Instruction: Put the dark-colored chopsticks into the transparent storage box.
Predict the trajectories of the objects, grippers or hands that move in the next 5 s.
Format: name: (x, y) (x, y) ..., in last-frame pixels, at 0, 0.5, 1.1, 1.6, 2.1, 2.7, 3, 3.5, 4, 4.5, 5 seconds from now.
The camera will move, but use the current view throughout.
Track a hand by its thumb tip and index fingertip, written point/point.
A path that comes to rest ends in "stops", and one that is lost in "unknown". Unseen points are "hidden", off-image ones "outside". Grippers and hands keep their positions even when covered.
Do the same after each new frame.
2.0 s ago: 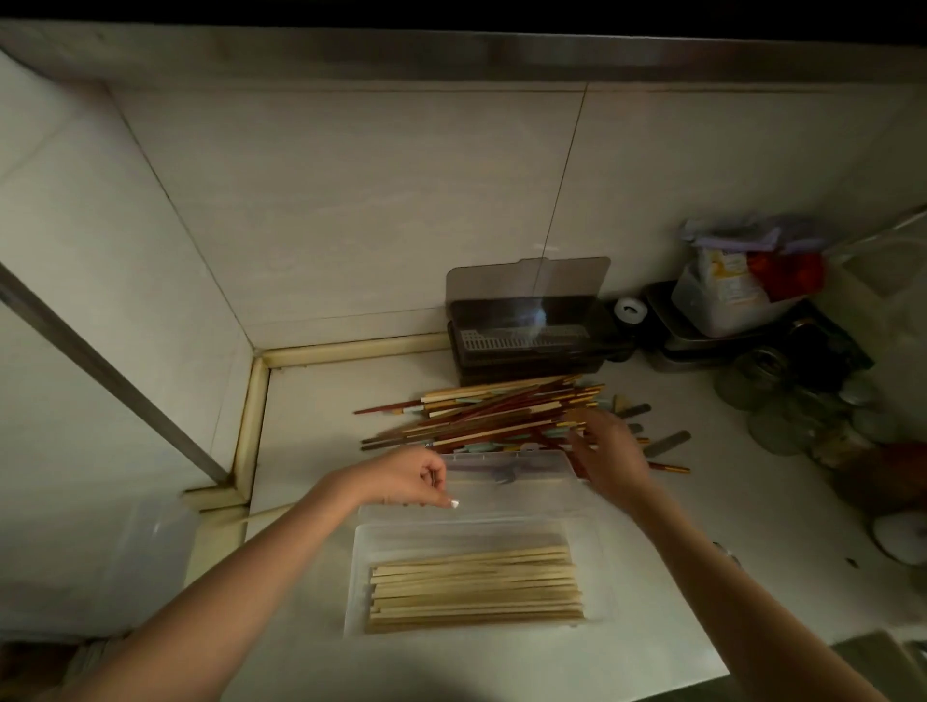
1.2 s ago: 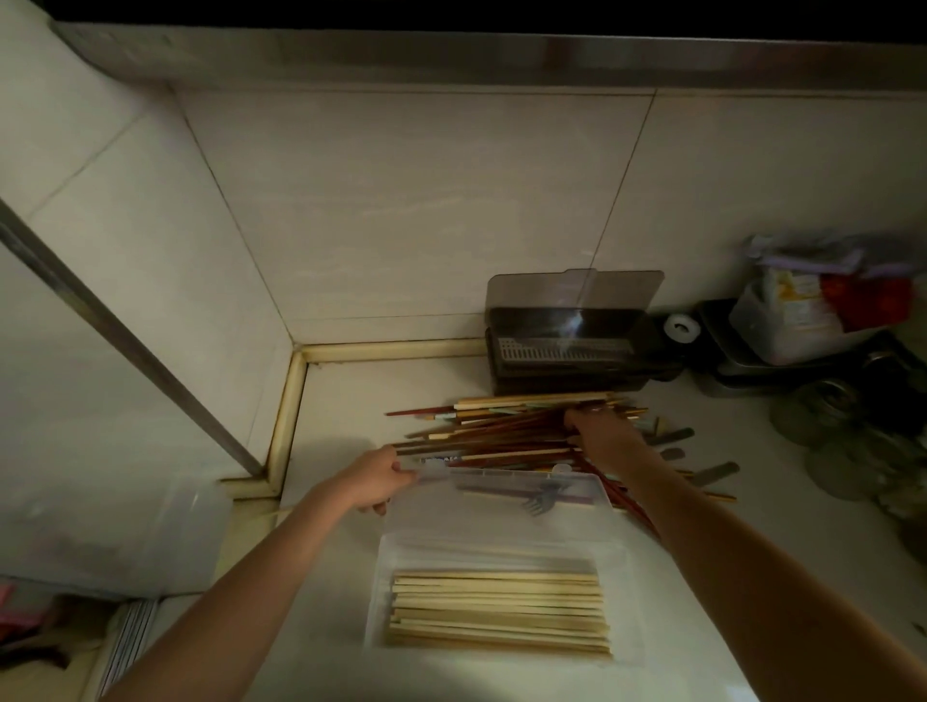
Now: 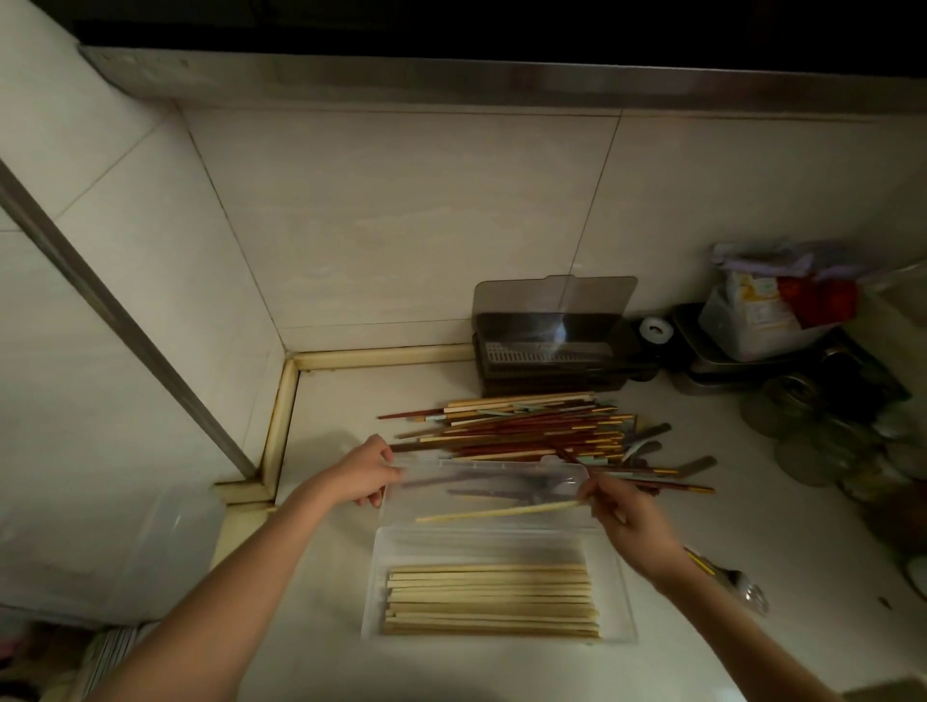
pale bamboo chopstick: (500, 511) (493, 583) stops
dark brown chopstick: hidden hidden hidden hidden (478, 420) (489, 507) (510, 595) stops
pale bamboo chopstick: (285, 502) (285, 502) (285, 502) (285, 502) (285, 502) (285, 502) (285, 502) (315, 501) (332, 474) (401, 439) (474, 488)
left hand: (406, 471)/(394, 463) (396, 463)/(400, 464) (391, 475)/(398, 476) (390, 473)/(398, 476) (386, 473)/(398, 474) (392, 465)/(399, 465) (394, 457)/(400, 460) (349, 500)/(363, 487) (345, 467)/(348, 466) (409, 417)/(412, 413) (426, 455)/(451, 452)
right hand: (596, 503)/(577, 505) (567, 503)/(564, 505) (576, 451)/(571, 454) (543, 427)/(536, 421) (520, 431)/(519, 417) (592, 498)/(571, 493) (579, 567)/(572, 565) (542, 524)/(536, 532) (526, 513)/(521, 522) (464, 476)/(462, 472) (531, 516)/(519, 510)

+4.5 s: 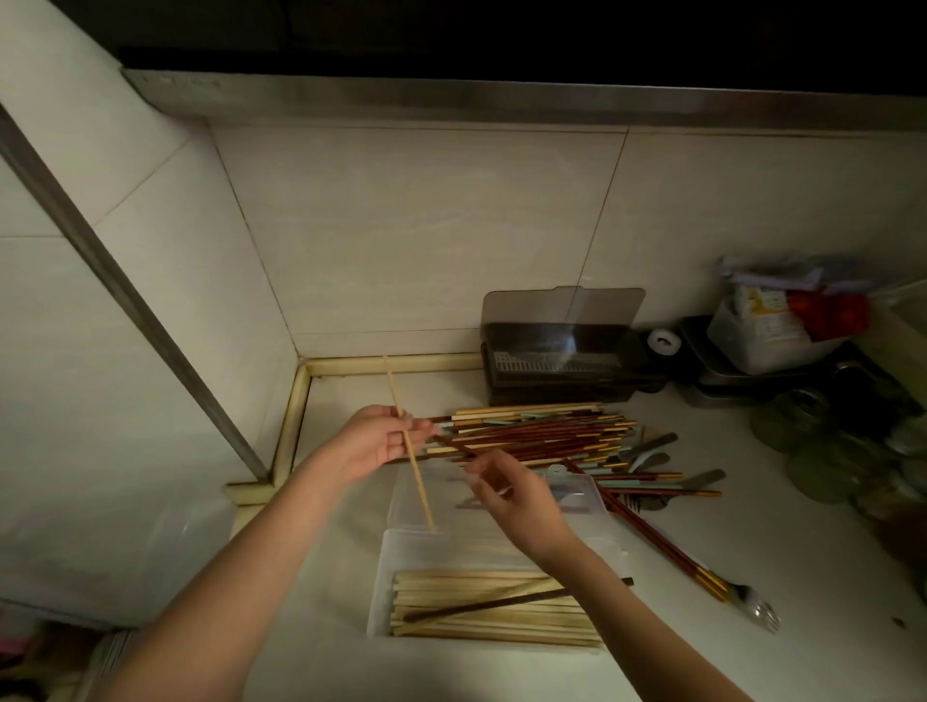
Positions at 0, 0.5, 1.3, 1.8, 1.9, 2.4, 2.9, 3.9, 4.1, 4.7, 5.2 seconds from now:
dark brown chopstick: (514, 599) (514, 599) (497, 608) (499, 606) (496, 606) (510, 594) stops
pale bamboo chopstick: (408, 443) (479, 492) hidden hidden hidden (498, 597) (498, 597) hidden hidden hidden hidden
dark brown chopstick: hidden hidden hidden hidden hidden hidden (521, 422) (507, 583) (512, 594) stops
clear plastic storage box with hinged lid: (501, 563) (501, 563) (501, 563) (501, 563) (501, 563) (501, 563) (501, 563) (504, 558) (504, 557) (515, 571) (519, 574)
left hand: (416, 423)/(419, 419) (432, 459)/(457, 457) (423, 496)/(412, 494) (416, 501)/(398, 493) (416, 502)/(396, 492) (407, 487)/(391, 496) (408, 484)/(393, 490) (415, 478)/(406, 484) (417, 480)/(408, 485) (423, 493)/(409, 497) (426, 494)/(419, 499)
right hand: (470, 481)/(468, 477) (535, 522)/(523, 517) (551, 596)/(522, 586) (526, 606)/(507, 583) (527, 606)/(509, 589) (523, 541)/(517, 549) (543, 437)/(541, 407) (566, 546)/(562, 544) (566, 476)/(558, 478) (531, 444)/(523, 437) (523, 449)/(523, 438)

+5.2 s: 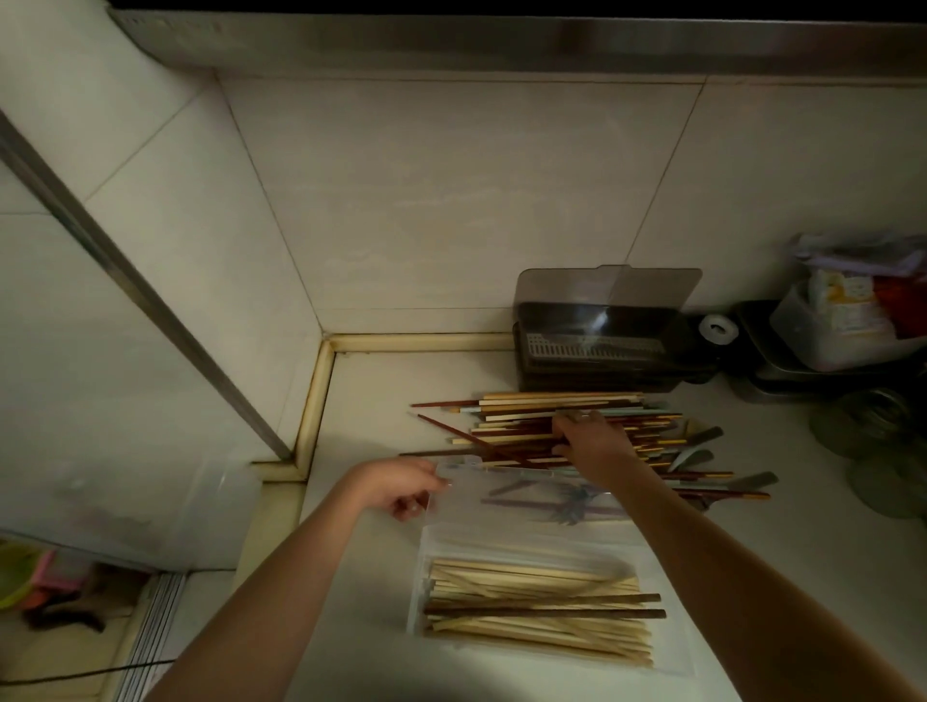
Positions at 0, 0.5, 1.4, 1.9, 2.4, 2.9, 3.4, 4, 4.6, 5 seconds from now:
dark brown chopstick: (500, 449) (549, 414) (532, 591) (532, 591) (532, 591) (532, 591) (532, 591) (532, 591) hidden hidden
small bunch of brown chopsticks: hidden hidden hidden hidden (545, 418) (546, 415) (549, 410) (533, 418) (500, 582) (529, 596)
left hand: (449, 485)/(441, 491) (450, 486)/(455, 487) (448, 477)/(466, 468) (447, 481)/(453, 482) (448, 483)/(455, 482) (445, 484)/(455, 481) (446, 483)/(455, 480) (448, 483)/(455, 481) (447, 482)/(456, 477) (445, 483)/(449, 479)
right hand: (553, 442)/(553, 429) (607, 445)/(599, 414) (626, 540)/(616, 530) (551, 428)/(536, 407) (545, 411)/(531, 394) (541, 419)/(531, 402) (538, 418)/(528, 398) (544, 427)/(509, 408) (502, 588)/(475, 576) (552, 437)/(535, 426)

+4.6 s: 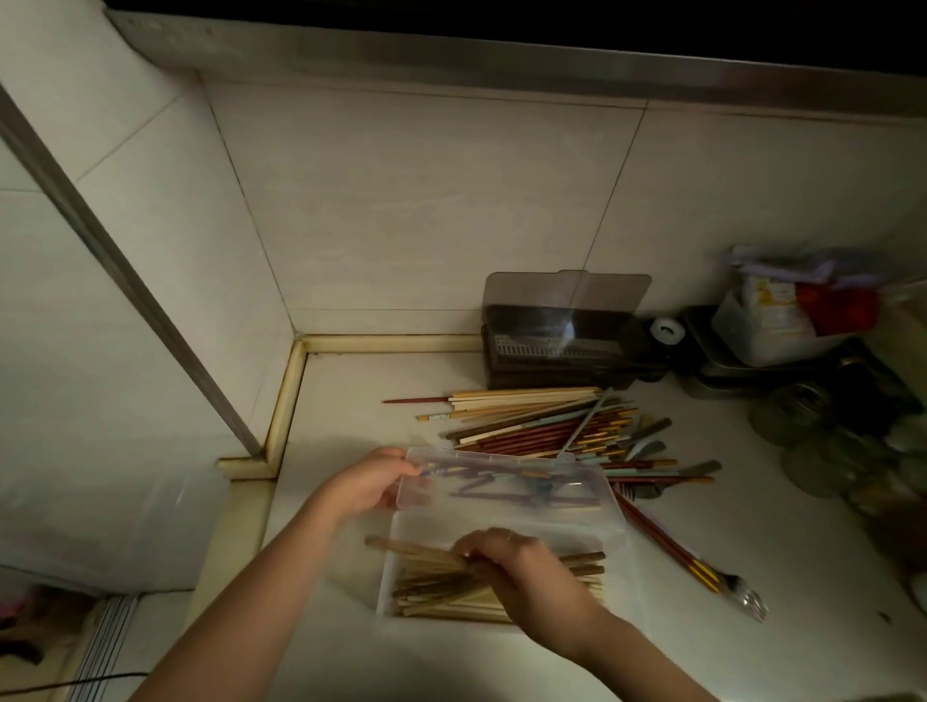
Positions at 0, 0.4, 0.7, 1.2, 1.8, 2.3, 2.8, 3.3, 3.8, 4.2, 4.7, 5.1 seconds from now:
small bunch of brown chopsticks: (471, 562) (498, 577) (498, 577) (498, 577) (498, 577) (498, 577) hidden hidden hidden hidden hidden hidden
dark brown chopstick: (514, 421) (514, 421) (520, 418) (528, 421) (520, 389) (506, 495) (500, 585) (505, 598) stops
left hand: (420, 472)/(429, 467) (418, 473)/(422, 471) (420, 470)/(428, 466) (422, 472)/(430, 469) (421, 468)/(421, 467) (431, 479)/(430, 472) (422, 470)/(427, 467) (416, 482)/(426, 486) (408, 493)/(418, 509) (410, 489)/(420, 495) stops
right hand: (472, 560)/(447, 551) (520, 426)/(504, 417) (512, 430)/(495, 412) (518, 428)/(504, 421) (513, 387)/(504, 376) (498, 487)/(484, 479) (488, 559)/(476, 535) (542, 430)/(524, 412) (496, 438)/(490, 431) (498, 421)/(485, 414) (507, 426)/(494, 421) (493, 433)/(485, 433)

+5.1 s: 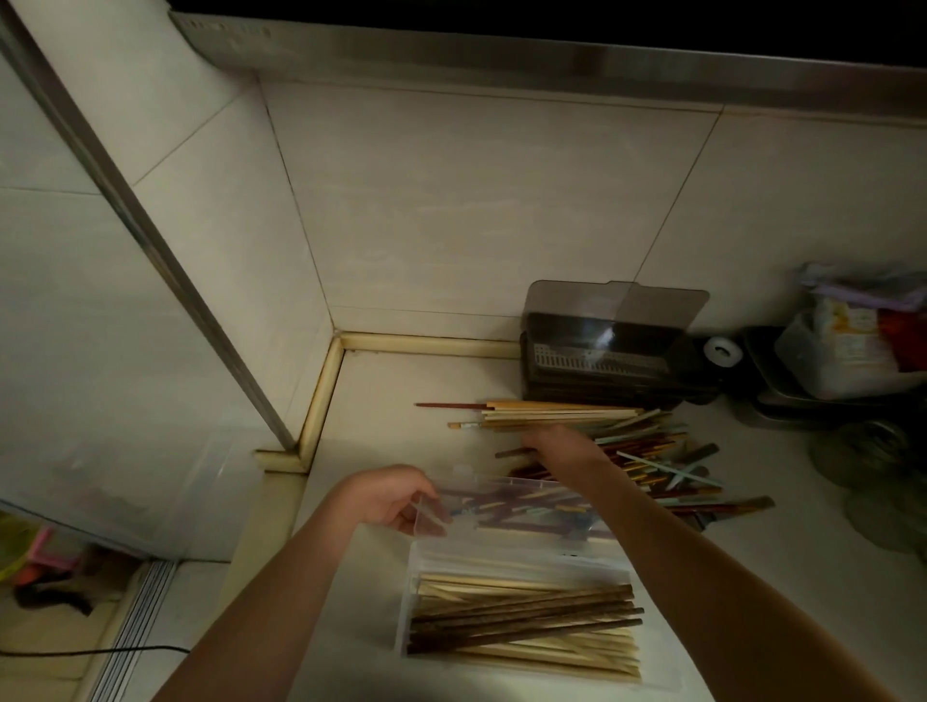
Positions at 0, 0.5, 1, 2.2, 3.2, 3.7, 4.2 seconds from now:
dark brown chopstick: (572, 446) (516, 453) (518, 545) (526, 590) stops
red lacquered chopstick: hidden hidden hidden hidden (512, 458) (424, 506) (424, 506)
left hand: (435, 497)/(448, 508) (448, 473)/(455, 472) (445, 480)/(453, 483) (433, 504)/(438, 507) (433, 500)/(437, 502) stops
right hand: (525, 448)/(517, 447) (487, 469)/(464, 431) (480, 526)/(468, 485) (559, 468)/(543, 435) (592, 468)/(581, 428) (606, 456)/(590, 441) (558, 452)/(554, 449)

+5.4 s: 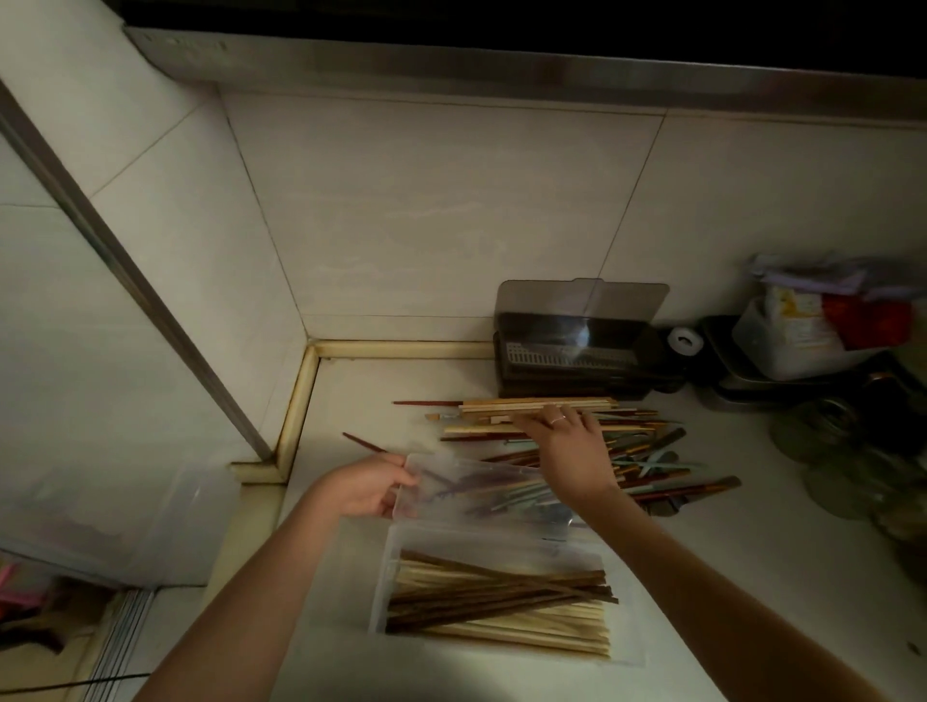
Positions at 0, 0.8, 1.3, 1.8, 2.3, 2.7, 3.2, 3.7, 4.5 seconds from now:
dark brown chopstick: (550, 420) (496, 596) (496, 596) hidden hidden hidden hidden hidden hidden
pale bamboo chopstick: hidden hidden hidden (536, 413) (530, 414) (512, 424) (490, 593) stops
left hand: (419, 482)/(427, 481) (409, 488)/(419, 490) (405, 493)/(413, 494) (406, 494)/(415, 494) (405, 491)/(415, 494) (409, 486)/(414, 486) (410, 485)/(413, 486) (409, 487)/(415, 488) (414, 468)/(407, 483)
right hand: (539, 443)/(513, 407) (527, 542)/(502, 518) (520, 420)/(501, 392) (522, 422)/(508, 395) (514, 420)/(500, 408) (501, 436)/(476, 392) (473, 525)/(446, 513) (508, 422)/(490, 401) (512, 422)/(482, 404)

